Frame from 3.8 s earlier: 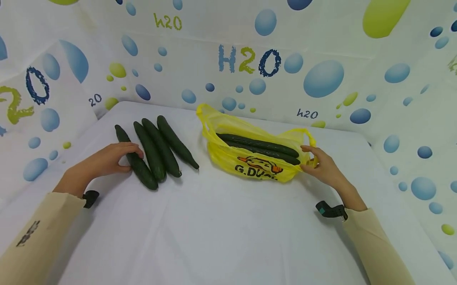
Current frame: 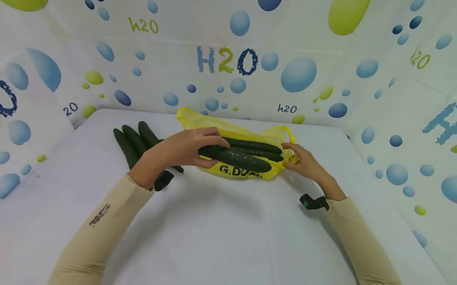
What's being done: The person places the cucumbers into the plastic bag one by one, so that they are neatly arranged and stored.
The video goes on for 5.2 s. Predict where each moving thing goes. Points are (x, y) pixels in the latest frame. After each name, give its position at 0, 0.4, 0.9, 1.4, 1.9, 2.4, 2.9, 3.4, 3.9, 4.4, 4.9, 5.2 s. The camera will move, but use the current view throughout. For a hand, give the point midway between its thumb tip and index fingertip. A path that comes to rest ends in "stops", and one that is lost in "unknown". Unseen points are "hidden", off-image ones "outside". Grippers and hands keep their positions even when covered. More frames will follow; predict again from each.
dark green cucumber: (218, 154) (233, 141) (244, 131) (254, 124) (253, 129) (248, 138) (242, 143) stops
left hand: (213, 158) (229, 144) (238, 134) (248, 129) (249, 132) (242, 141) (242, 144) (240, 146) (238, 148) (234, 149) (228, 153) (221, 157)

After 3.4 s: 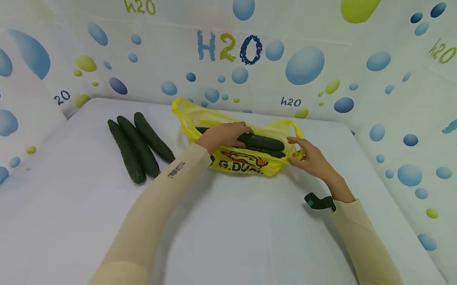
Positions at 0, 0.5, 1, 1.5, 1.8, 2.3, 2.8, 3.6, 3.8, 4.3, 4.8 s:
left hand: (241, 142) (239, 143) (234, 145) (227, 149) (220, 154) (201, 161) (176, 158) (121, 150) (121, 152) (119, 156) (118, 158)

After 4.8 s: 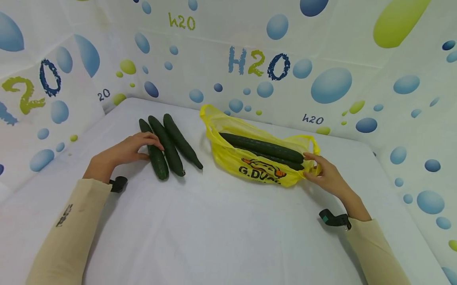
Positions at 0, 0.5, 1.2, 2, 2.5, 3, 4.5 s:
dark green cucumber: (155, 150) (157, 148) (164, 142) (183, 141) (210, 141) (232, 144) (286, 141)
left hand: (148, 156) (152, 153) (164, 144) (180, 143) (206, 144) (230, 148) (284, 143)

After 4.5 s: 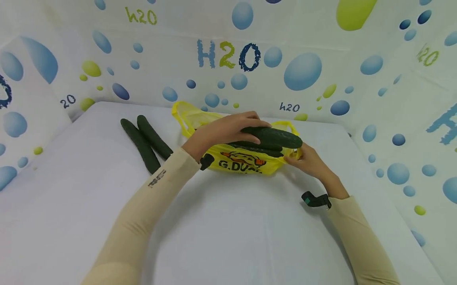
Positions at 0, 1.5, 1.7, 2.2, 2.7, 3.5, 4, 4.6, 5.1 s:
dark green cucumber: (257, 135) (244, 147) (244, 151) (242, 154) (241, 156) (239, 155) (240, 153) stops
left hand: (257, 136) (242, 151) (240, 152) (238, 157) (231, 160) (218, 157) (209, 153) (180, 154) (154, 150)

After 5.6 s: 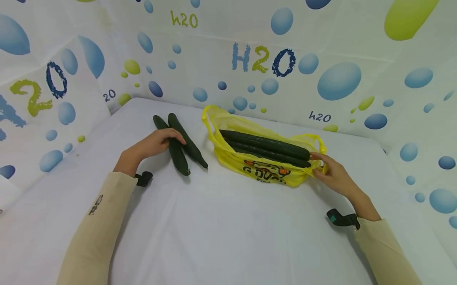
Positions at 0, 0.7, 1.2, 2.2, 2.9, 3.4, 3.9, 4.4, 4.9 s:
dark green cucumber: (174, 146) (171, 146) (172, 148) (179, 156) (183, 160) (189, 160) (197, 160) (211, 158) (227, 159)
left hand: (167, 143) (165, 150) (165, 152) (176, 161) (185, 164) (190, 165) (200, 166) (213, 165) (228, 166)

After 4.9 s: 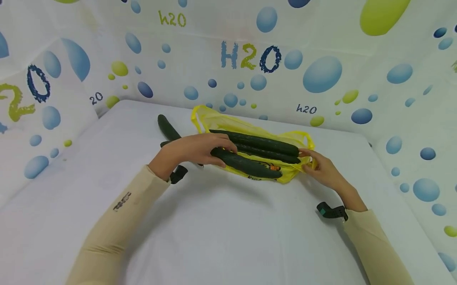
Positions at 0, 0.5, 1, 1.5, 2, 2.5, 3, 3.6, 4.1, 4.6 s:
dark green cucumber: (222, 155) (241, 152) (257, 149) (275, 147) (272, 147) (264, 146) stops
left hand: (223, 162) (241, 159) (255, 155) (271, 150) (267, 148) (260, 146) (259, 148) (243, 142) (232, 140) (213, 134)
right hand: (293, 158) (293, 159) (294, 158) (293, 157) (296, 156) (299, 153) (299, 151) (298, 148) (297, 149) (294, 152)

